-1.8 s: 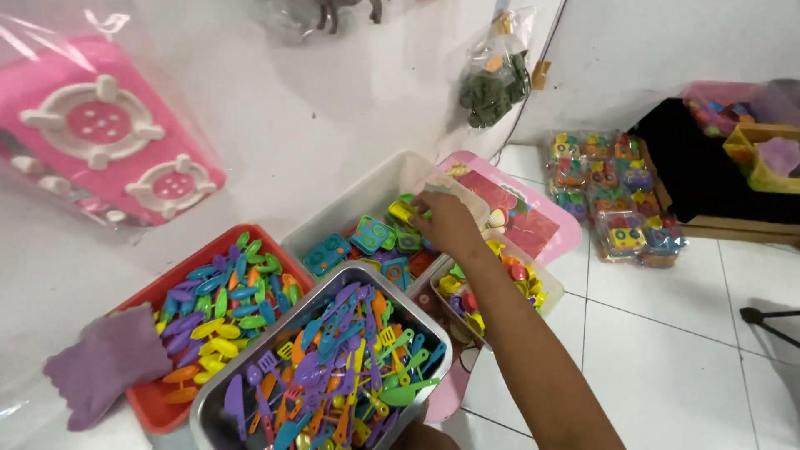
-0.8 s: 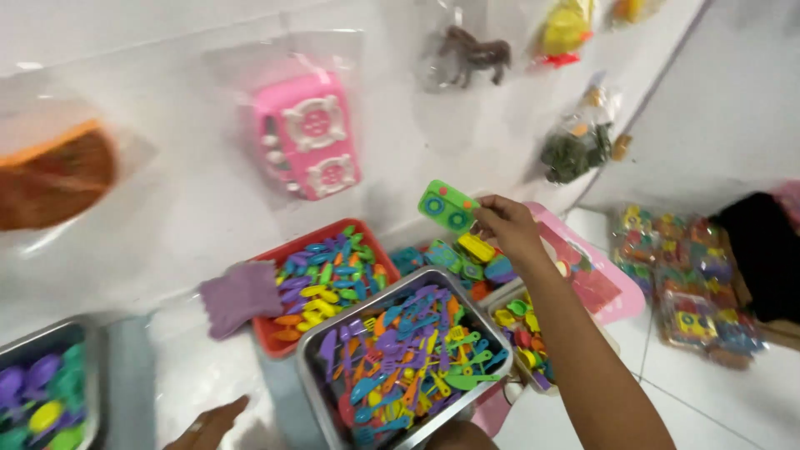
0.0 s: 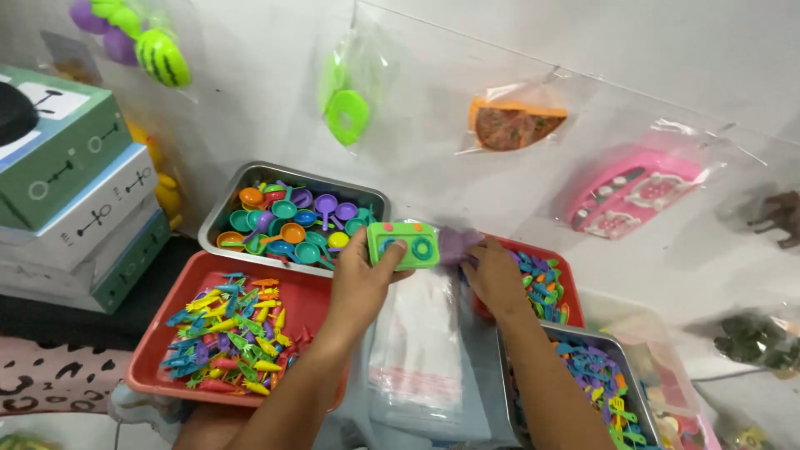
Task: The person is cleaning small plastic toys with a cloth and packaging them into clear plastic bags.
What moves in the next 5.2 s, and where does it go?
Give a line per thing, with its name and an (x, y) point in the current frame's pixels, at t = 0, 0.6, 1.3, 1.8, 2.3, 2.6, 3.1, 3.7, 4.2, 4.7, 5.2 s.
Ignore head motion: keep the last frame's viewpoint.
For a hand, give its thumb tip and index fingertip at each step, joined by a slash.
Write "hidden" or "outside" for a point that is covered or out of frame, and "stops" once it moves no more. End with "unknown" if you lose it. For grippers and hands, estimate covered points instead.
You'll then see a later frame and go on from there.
green toy stove: (404, 245) (432, 278) (447, 247) (443, 306) hidden hidden hidden (447, 255) (446, 270) (445, 286) (459, 292)
purple cleaning cloth: (458, 245) (466, 261) (440, 283) (478, 274) (431, 286) (441, 290) (442, 289) (442, 292) (460, 299) (480, 294) (473, 305)
left hand: (400, 239)/(395, 233) (432, 259)/(460, 252) (421, 268)/(450, 258) (433, 281)/(446, 288) (423, 266)/(451, 266) (410, 256)/(448, 244) (420, 275)/(433, 278) (419, 268)/(443, 252) (428, 316)/(426, 285) (423, 265)/(460, 257) (444, 273)/(463, 274)
right hand: (465, 267)/(468, 253) (456, 312)/(463, 255) (439, 325)/(444, 281) (468, 311)/(478, 269) (437, 330)/(439, 282) (450, 337)/(454, 289) (441, 334)/(450, 291) (445, 341)/(446, 294) (460, 343)/(462, 301) (471, 327)/(485, 286) (473, 324)/(484, 296)

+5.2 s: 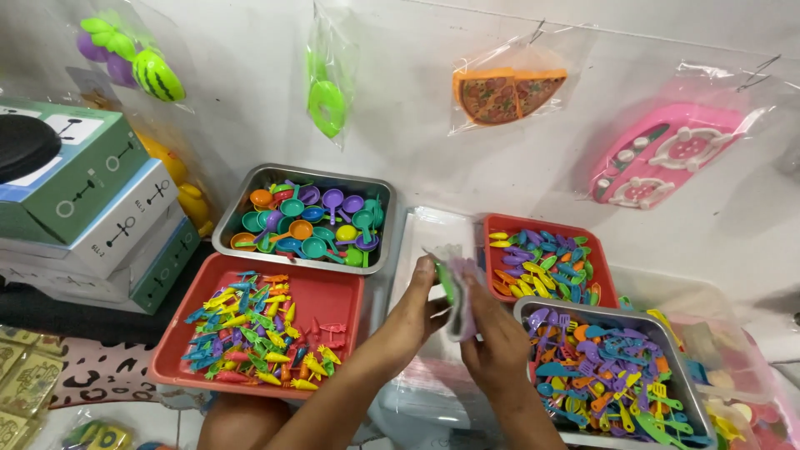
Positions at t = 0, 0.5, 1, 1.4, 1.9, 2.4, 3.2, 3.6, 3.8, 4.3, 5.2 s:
green toy stove: (445, 283) (449, 294) (411, 254) (424, 257) (451, 269) (437, 299) (415, 271) (407, 267) (418, 259) (450, 278) hidden
purple cleaning cloth: (462, 295) (485, 282) (440, 282) (436, 300) (445, 310) (510, 291) (432, 309) (427, 313) (424, 312) (493, 303) (511, 297)
left hand: (420, 266)/(451, 261) (431, 270)/(452, 246) (390, 252)/(429, 231) (398, 250)/(439, 228) (428, 266)/(460, 247) (420, 260)/(444, 252) (389, 245)/(428, 232) (379, 242)/(416, 224) (391, 248)/(429, 229) (418, 256)/(427, 236) (462, 295)/(429, 258)
right hand: (463, 315)/(469, 284) (481, 294)/(474, 288) (427, 330)/(423, 292) (433, 338)/(422, 302) (437, 322)/(438, 276) (532, 295)/(522, 286) (439, 338)/(432, 297) (428, 340)/(419, 311) (421, 347)/(411, 303) (515, 292)/(501, 286) (526, 281)/(520, 288)

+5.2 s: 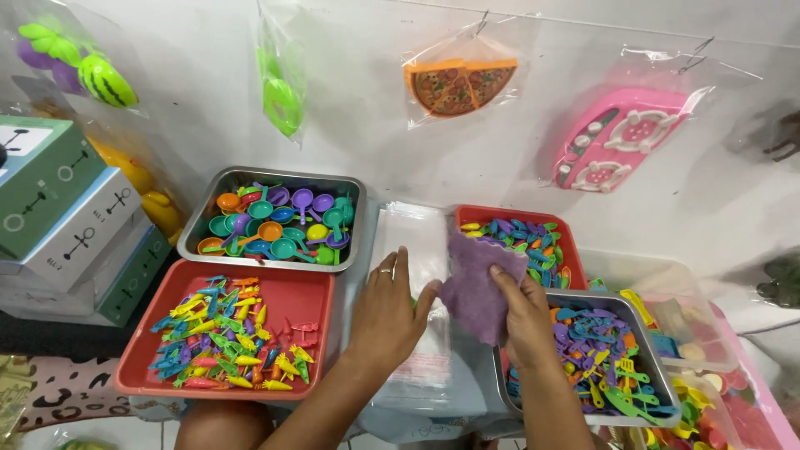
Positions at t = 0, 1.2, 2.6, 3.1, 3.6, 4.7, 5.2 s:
purple cleaning cloth: (481, 285) (441, 306) (399, 281) (356, 281) (319, 281) (407, 295) (405, 259)
small red toy pot: hidden hidden hidden (703, 408) (679, 380) (435, 294) (459, 270)
left hand: (433, 285)/(400, 252) (434, 303)/(437, 287) (391, 273)/(385, 256) unknown
right hand: (495, 268)/(490, 276) (458, 301)/(465, 277) (569, 321)/(573, 290) (693, 414)/(711, 404) (667, 393)/(684, 384) (428, 304)/(447, 270) (445, 294)/(476, 234)

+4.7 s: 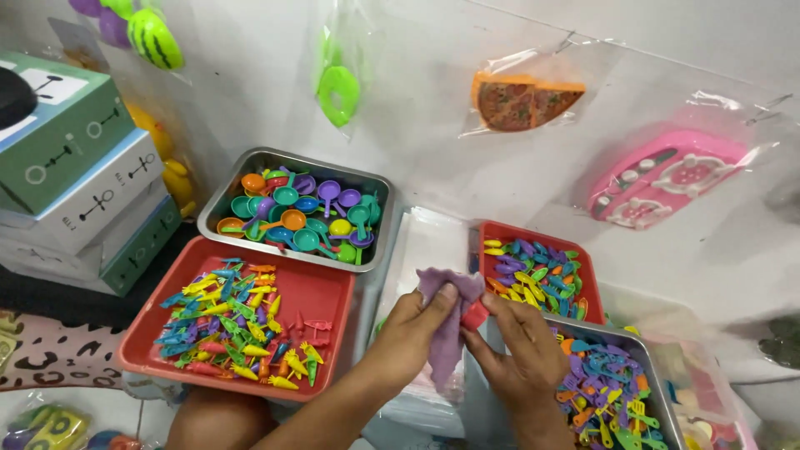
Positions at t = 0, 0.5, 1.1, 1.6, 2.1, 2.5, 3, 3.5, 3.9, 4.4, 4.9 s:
purple cleaning cloth: (446, 312) (444, 274) (436, 292) (442, 290) (448, 292) (423, 267) (429, 274) (440, 280) (436, 276) (436, 276) (473, 305)
small red toy pot: (474, 315) (497, 295) (468, 298) (462, 301) (475, 292) (451, 329) stops
purple toy utensil set: hidden hidden hidden hidden hidden hidden hidden hidden hidden (558, 341) (513, 312)
left hand: (446, 294)/(467, 304) (438, 283)/(451, 303) (434, 305)/(450, 313) (440, 293)/(448, 314) (436, 312)/(444, 309) (377, 249)/(415, 249) (450, 269)/(447, 261) (454, 277)/(452, 274) (441, 262)/(427, 285) (441, 265)/(436, 290) (447, 342)/(462, 342)
right hand: (464, 324)/(491, 294) (480, 316)/(520, 261) (456, 318)/(465, 281) (459, 333)/(460, 289) (470, 315)/(486, 281) (448, 351)/(452, 323) (574, 301)/(549, 325) (544, 343)/(533, 334) (537, 339)/(536, 333) (555, 346)/(558, 337) (543, 307)/(534, 299)

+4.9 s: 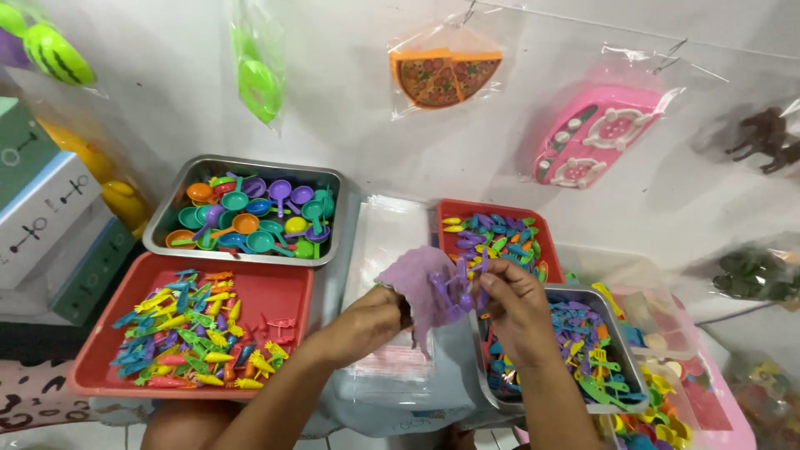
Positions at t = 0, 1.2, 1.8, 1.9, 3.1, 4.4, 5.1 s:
purple cleaning cloth: (420, 286) (392, 296) (403, 290) (406, 290) (380, 262) (408, 288) (398, 288)
purple toy utensil set: (460, 288) (432, 288) (453, 281) (452, 278) (443, 270) (434, 323) (409, 344)
left hand: (400, 327)/(414, 324) (392, 279)/(398, 280) (408, 290)/(410, 275) (422, 309)/(417, 288) (346, 256)/(369, 246) (408, 305)/(410, 305) (407, 297)/(397, 316)
right hand: (486, 277)/(478, 272) (417, 298)/(412, 285) (433, 284)/(430, 271) (435, 282)/(438, 272) (458, 288)/(456, 266) (439, 297)/(435, 293) (429, 301)/(431, 288)

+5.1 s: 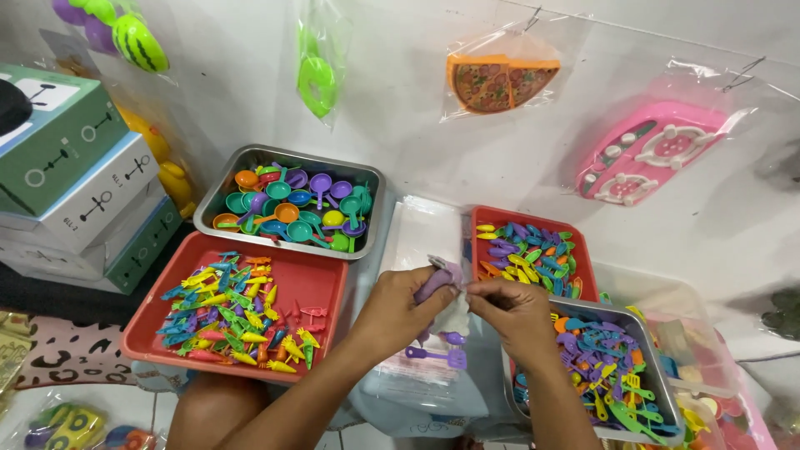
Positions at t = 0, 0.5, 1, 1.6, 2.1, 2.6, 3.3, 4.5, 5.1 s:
purple cleaning cloth: (441, 286) (438, 288) (435, 282) (447, 276) (438, 284) (452, 299) (435, 289) (404, 253) (387, 237)
purple toy utensil set: (445, 342) (478, 293) (462, 278) (496, 261) (470, 289) (478, 307) (464, 309) stops
left hand: (449, 295)/(438, 314) (455, 299)/(438, 298) (413, 261)/(435, 272) (425, 302)/(435, 290) (456, 307)/(444, 309) (452, 319)/(442, 323) (432, 281)/(435, 280) (397, 237)/(394, 247) (379, 223)/(383, 241)
right hand: (467, 302)/(470, 291) (486, 277)/(489, 263) (467, 298)/(466, 278) (526, 266)/(517, 265) (472, 293)/(478, 257) (491, 286)/(490, 272) (501, 269)/(482, 258) (544, 259)/(547, 247) (500, 264)/(494, 255)

